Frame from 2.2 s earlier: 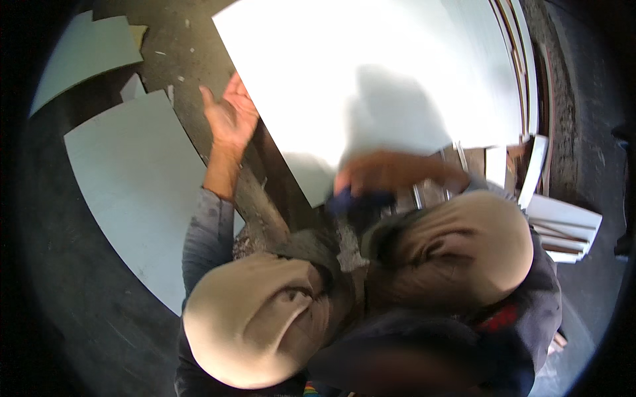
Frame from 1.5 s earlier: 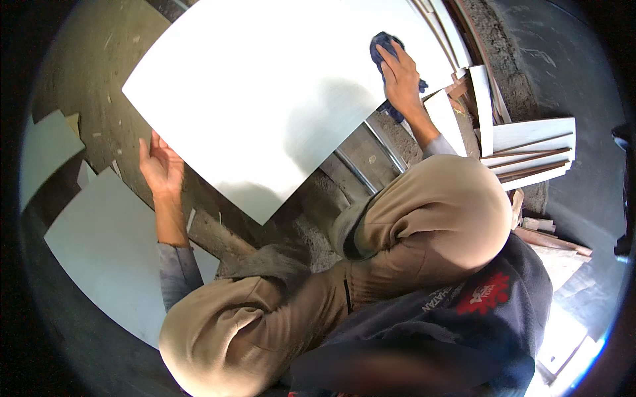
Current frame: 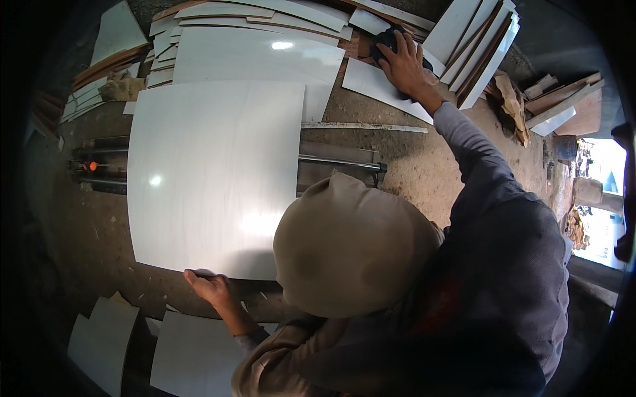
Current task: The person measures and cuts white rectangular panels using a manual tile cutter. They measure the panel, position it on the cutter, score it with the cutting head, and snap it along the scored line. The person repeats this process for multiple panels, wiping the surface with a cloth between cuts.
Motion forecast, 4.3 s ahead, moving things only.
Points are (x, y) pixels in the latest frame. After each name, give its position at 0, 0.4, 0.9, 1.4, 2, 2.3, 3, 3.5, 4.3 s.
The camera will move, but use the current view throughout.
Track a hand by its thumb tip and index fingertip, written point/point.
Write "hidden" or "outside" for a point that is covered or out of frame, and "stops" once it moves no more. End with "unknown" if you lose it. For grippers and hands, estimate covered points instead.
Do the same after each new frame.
dark blue cloth: (390, 48) (384, 62) (384, 62) (384, 62) (384, 62) hidden hidden hidden hidden
measuring tape strip: (363, 126) (363, 126) (328, 127) (330, 112) outside (122, 85) (134, 207) (131, 224) (133, 231)
left hand: (185, 272)/(189, 263) (186, 272)/(190, 263) (170, 276)/(160, 274) (175, 279)/(166, 273) (117, 239)/(115, 199) (42, 235)/(51, 208) (141, 235)/(148, 242) (137, 255)/(142, 258) (141, 261)/(145, 260)
right hand: (379, 59)/(377, 44) (355, 124)/(357, 121) (359, 125)/(358, 120) (422, 105)/(423, 103) outside (116, 252)/(111, 254) (138, 114)/(146, 117) (140, 107)/(145, 101) (140, 111)/(146, 104)

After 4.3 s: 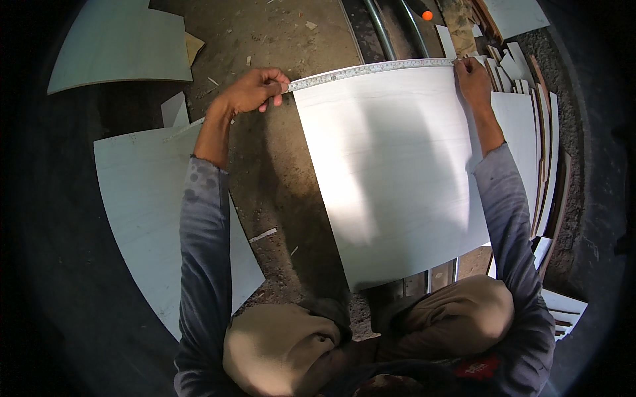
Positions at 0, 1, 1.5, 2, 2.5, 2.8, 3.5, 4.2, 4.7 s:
right hand: (458, 60)/(462, 64) (450, 62)/(455, 66) (446, 61)/(451, 64) stops

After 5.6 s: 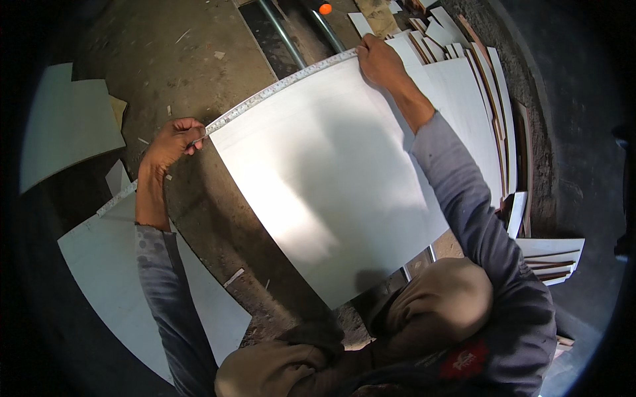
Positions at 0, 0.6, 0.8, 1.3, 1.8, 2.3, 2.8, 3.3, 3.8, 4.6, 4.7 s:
large white tile: (328, 171) (328, 171) (347, 161) (345, 126) (352, 181) stops
measuring tape strip: (253, 100) (284, 150) (274, 128) (261, 60) (352, 222) (348, 226) (349, 226) (350, 225) (353, 223) stops
left hand: (202, 131)/(203, 135) (238, 186)/(236, 184) (240, 176)/(237, 177) (234, 119)/(237, 127) (305, 250)/(308, 258) (304, 252)/(305, 257) (305, 250)/(307, 256) (304, 251)/(306, 256) stops
right hand: (360, 48)/(366, 49) (455, 135)/(462, 139) (457, 145)/(451, 164) (444, 95)/(444, 105) (452, 165)/(442, 164) (435, 175)/(437, 173) (437, 173)/(437, 173) stops

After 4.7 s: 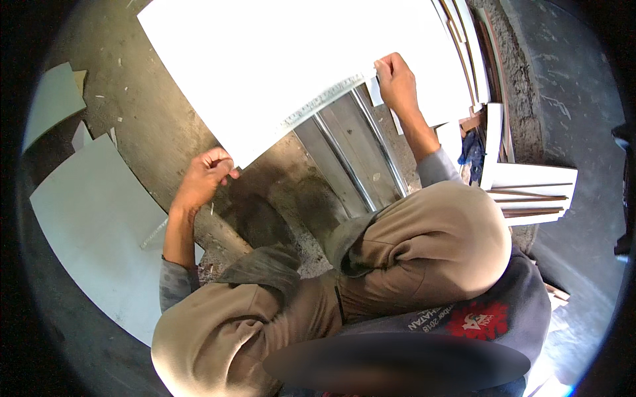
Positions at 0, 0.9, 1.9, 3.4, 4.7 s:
large white tile: (260, 52) (260, 52) (266, 23) (183, 114) (178, 107)
measuring tape strip: (288, 122) (285, 126) (125, 135) stops
left hand: (231, 162)/(236, 168) (233, 164)/(237, 169) (180, 206)/(164, 198) (105, 201)/(115, 196) (103, 185)/(113, 180)
right hand: (379, 63)/(384, 69) (382, 69)/(387, 74) (399, 20)/(405, 20) (288, 81)/(284, 86) (269, 142)/(256, 148)

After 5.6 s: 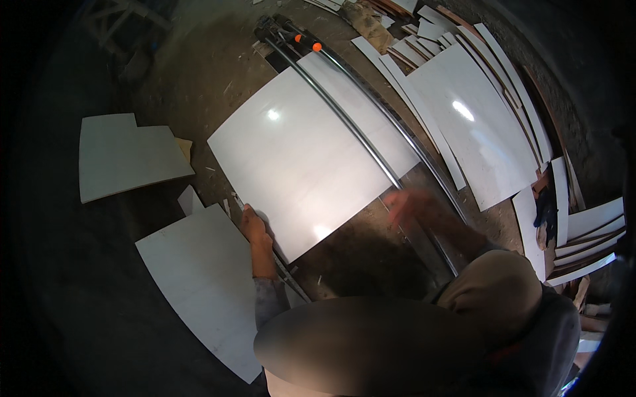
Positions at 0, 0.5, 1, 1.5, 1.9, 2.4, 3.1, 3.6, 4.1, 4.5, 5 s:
large white tile: (308, 151) (312, 120) (310, 113) (308, 113) stops
left hand: (245, 204)/(256, 206) (255, 168)/(263, 169) (251, 160)/(258, 162) (250, 160)/(255, 162) (249, 157)/(251, 160) (258, 173)/(264, 170) (266, 179)/(272, 177) stops
right hand: (404, 193)/(389, 195) (402, 114)/(410, 103) (393, 114)/(403, 94) (390, 112)/(398, 91) (385, 108)/(395, 87) (388, 107)/(395, 86) stops

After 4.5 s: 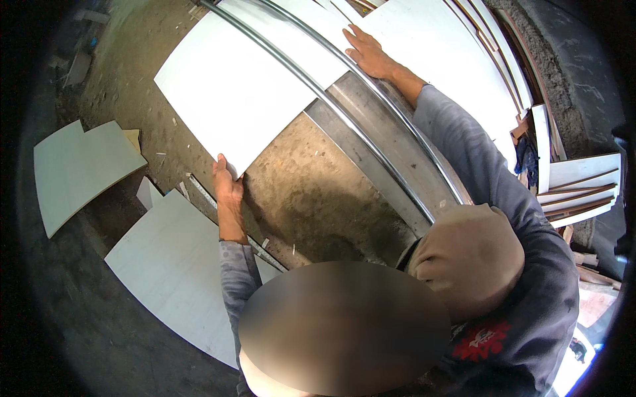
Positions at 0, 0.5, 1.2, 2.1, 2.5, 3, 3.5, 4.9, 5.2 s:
tile cutter head with orange and black handle: outside outside outside outside outside outside outside (409, 141) (407, 143)
left hand: (219, 154)/(225, 153) (222, 153)/(228, 151) (221, 153)/(223, 154) (220, 154)/(223, 153) (219, 157)/(225, 155) (224, 156)/(227, 152) (223, 160)/(227, 156) (291, 49)/(286, 41) (221, 134)/(199, 142)
right hand: (346, 50)/(345, 29) (350, 52)/(347, 32) (350, 54)/(347, 32) (348, 51)/(345, 31) (345, 49)/(344, 30) (325, 17)/(328, 11) outside (411, 151)/(408, 127) (408, 153)/(407, 128)

